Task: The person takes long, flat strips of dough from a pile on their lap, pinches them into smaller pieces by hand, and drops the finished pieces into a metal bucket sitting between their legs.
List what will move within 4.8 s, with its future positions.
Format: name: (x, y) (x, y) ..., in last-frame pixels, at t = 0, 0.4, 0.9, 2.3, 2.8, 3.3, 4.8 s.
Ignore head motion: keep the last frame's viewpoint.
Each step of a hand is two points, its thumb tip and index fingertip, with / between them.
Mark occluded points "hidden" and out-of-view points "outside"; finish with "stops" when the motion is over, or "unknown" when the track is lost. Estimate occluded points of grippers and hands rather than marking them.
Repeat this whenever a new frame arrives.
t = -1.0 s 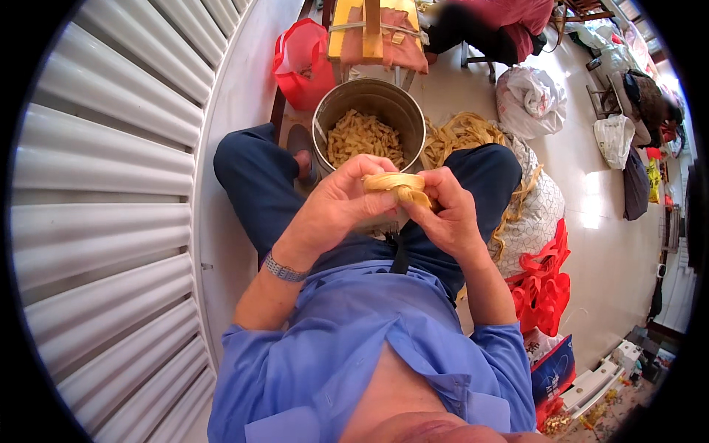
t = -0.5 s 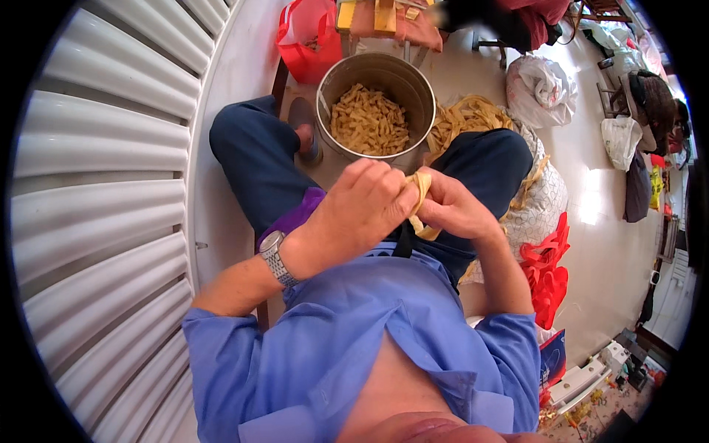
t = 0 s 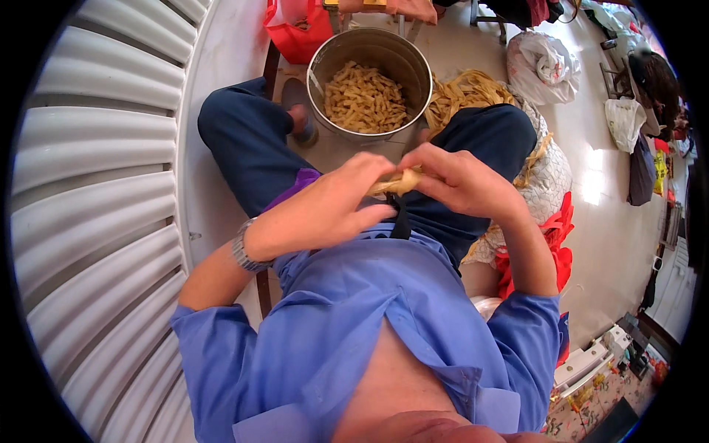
pale yellow dough strip: (403, 182) (404, 160) (390, 163) outside outside (394, 1) (391, 4)
left hand: (385, 207)/(387, 179) (394, 176)/(391, 167) (392, 170)/(374, 173) outside outside (353, 9)/(351, 10) (356, 7)/(352, 9)
right hand: (418, 183)/(407, 164) (431, 157)/(433, 148) (423, 174)/(423, 164) outside outside (401, 8)/(404, 11) (411, 10)/(404, 5)

